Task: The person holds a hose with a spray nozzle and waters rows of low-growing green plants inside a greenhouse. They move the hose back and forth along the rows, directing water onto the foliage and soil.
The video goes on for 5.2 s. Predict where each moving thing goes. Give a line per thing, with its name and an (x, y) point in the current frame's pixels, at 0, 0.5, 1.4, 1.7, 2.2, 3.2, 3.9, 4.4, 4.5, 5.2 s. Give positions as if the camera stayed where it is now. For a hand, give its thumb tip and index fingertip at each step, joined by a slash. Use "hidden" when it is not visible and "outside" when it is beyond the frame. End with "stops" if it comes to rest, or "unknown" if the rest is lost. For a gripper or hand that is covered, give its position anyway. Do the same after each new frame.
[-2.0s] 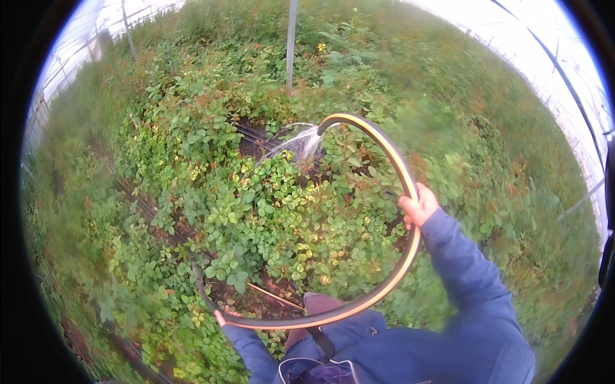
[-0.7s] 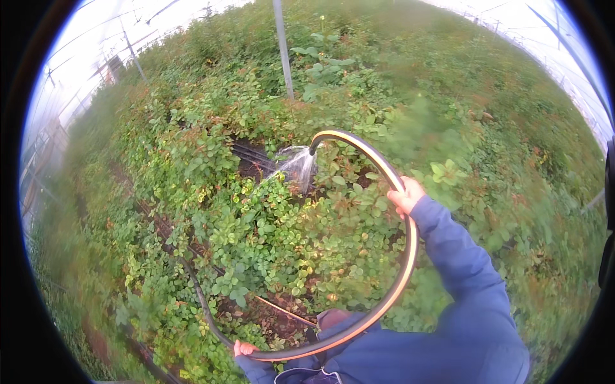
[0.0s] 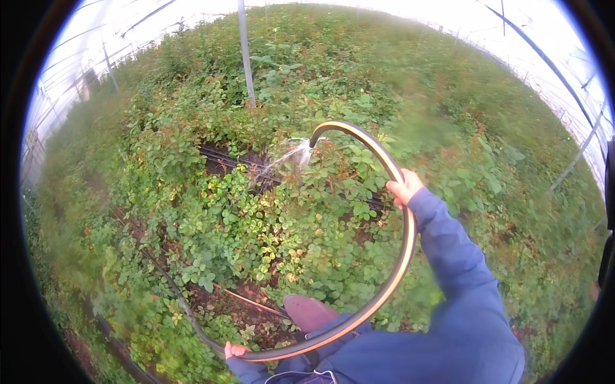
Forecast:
black hose with orange stripe: (406, 255) (433, 258) (441, 227) (449, 216) (413, 199) (404, 193) (448, 228) (466, 251) (468, 254) (468, 259)
left hand: (222, 344)/(230, 353) (242, 349)/(249, 358) (311, 366)/(321, 373) (318, 362)/(327, 370) (315, 361)/(326, 367) (312, 358)/(323, 364) (315, 368)/(325, 375) (318, 375)/(327, 382) (319, 377)/outside outside
right hand: (389, 185)/(392, 178) (415, 191)/(417, 186) (412, 174)/(410, 169) (419, 174)/(417, 169) (379, 155)/(380, 155) (366, 148)/(366, 144) (417, 178)/(415, 171) (443, 196)/(444, 191) (446, 199)/(447, 194) (446, 201)/(445, 194)

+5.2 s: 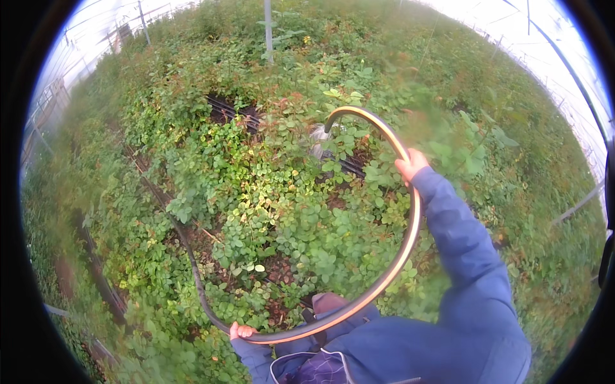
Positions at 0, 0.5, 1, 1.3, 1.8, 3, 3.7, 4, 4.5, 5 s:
black hose with orange stripe: (411, 234) (438, 241) (467, 276) (464, 269) (476, 236) (513, 265) (505, 274) (514, 258) (489, 239) (501, 246)
left hand: (231, 323)/(237, 335) (240, 322)/(246, 334) (251, 335)/(256, 347) (256, 340)/(262, 352) (289, 341)/(298, 352) (322, 349)/(329, 359) (343, 381)/outside (369, 375)/(378, 381) (379, 378)/(389, 383) (379, 376)/(389, 382)
right hand: (398, 162)/(401, 157) (421, 170)/(424, 166) (461, 211)/(463, 204) (455, 203)/(458, 197) (456, 178)/(456, 174) (506, 211)/(507, 206) (500, 219)/(499, 213) (503, 212)/(501, 206) (471, 186)/(469, 182) (486, 198)/(484, 193)

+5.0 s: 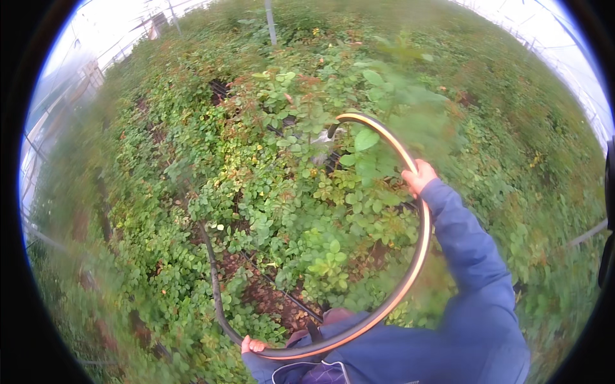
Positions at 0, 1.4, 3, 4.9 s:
black hose with orange stripe: (423, 244) (474, 350) (488, 350) (504, 330)
left hand: (242, 337)/(248, 349) (259, 376)/outside outside unknown
right hand: (403, 173)/(408, 169) (491, 289)/(494, 282) (513, 290)/(508, 288) (520, 275)/(514, 273)

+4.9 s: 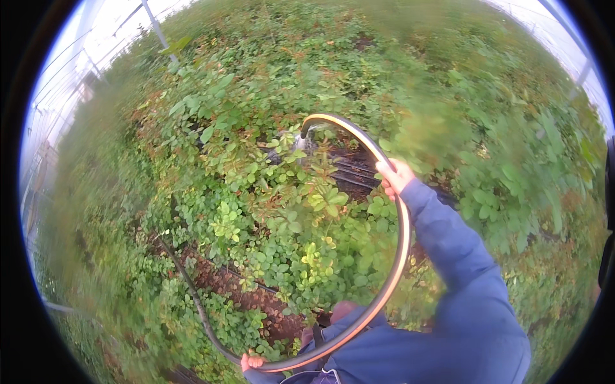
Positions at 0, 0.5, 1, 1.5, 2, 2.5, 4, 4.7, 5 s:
black hose with orange stripe: (403, 246) (375, 212) (414, 228) (451, 279) (471, 304) (466, 263) (530, 333) (540, 290) (545, 272)
right hand: (379, 166)/(379, 168) (340, 135)/(341, 139) (377, 151)/(378, 154) (436, 197)/(437, 197) (466, 226)/(464, 223) (443, 178)/(438, 178) (548, 283)/(543, 279) (542, 236)/(537, 235) (540, 226)/(536, 226)

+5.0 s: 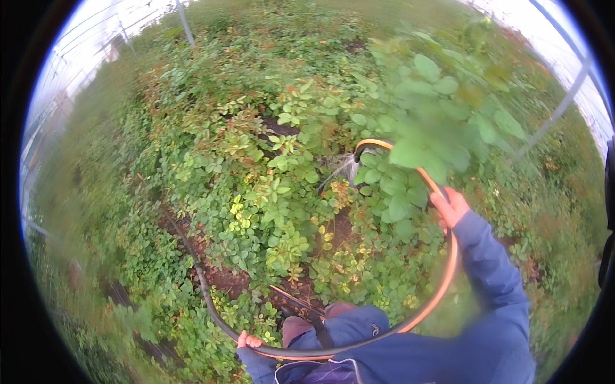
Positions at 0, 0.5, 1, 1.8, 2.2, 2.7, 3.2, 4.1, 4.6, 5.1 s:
black hose with orange stripe: (450, 269) (429, 250) (455, 292) (464, 348) (483, 356) (519, 339) (528, 335) (542, 347) (556, 328) (558, 313)
left hand: (239, 333)/(243, 342) (239, 339)/(245, 349) (245, 343)/(250, 354) (255, 373)/(261, 383) (269, 381)/outside outside outside outside outside outside
right hand: (434, 195)/(435, 200) (411, 179)/(410, 182) (446, 215)/(446, 217) (477, 287)/(474, 278) (497, 309)/(495, 301) (535, 299)/(531, 293) (548, 294)/(543, 291) (558, 311)/(555, 310) (565, 298)/(563, 298) (563, 283)/(561, 284)

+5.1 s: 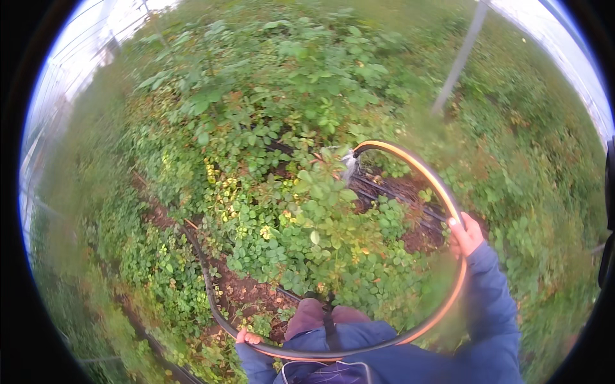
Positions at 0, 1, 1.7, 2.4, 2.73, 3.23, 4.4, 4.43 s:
black hose with orange stripe: (457, 286) (298, 135) (286, 123) (366, 164) (385, 183) (394, 204) (466, 308) (466, 307)
left hand: (240, 329)/(243, 338) (209, 294)/(211, 301) (211, 283)/(214, 291) (229, 296)/(231, 305) (228, 301)/(231, 310) (223, 298)/(226, 307) (243, 323)/(247, 334) (243, 326)/(247, 337)
right hand: (452, 220)/(452, 223) (296, 91)/(299, 98) (285, 89)/(289, 97) (337, 117)/(342, 126) (355, 124)/(360, 133) (372, 131)/(374, 137) (473, 246)/(469, 246) (471, 247)/(468, 247)

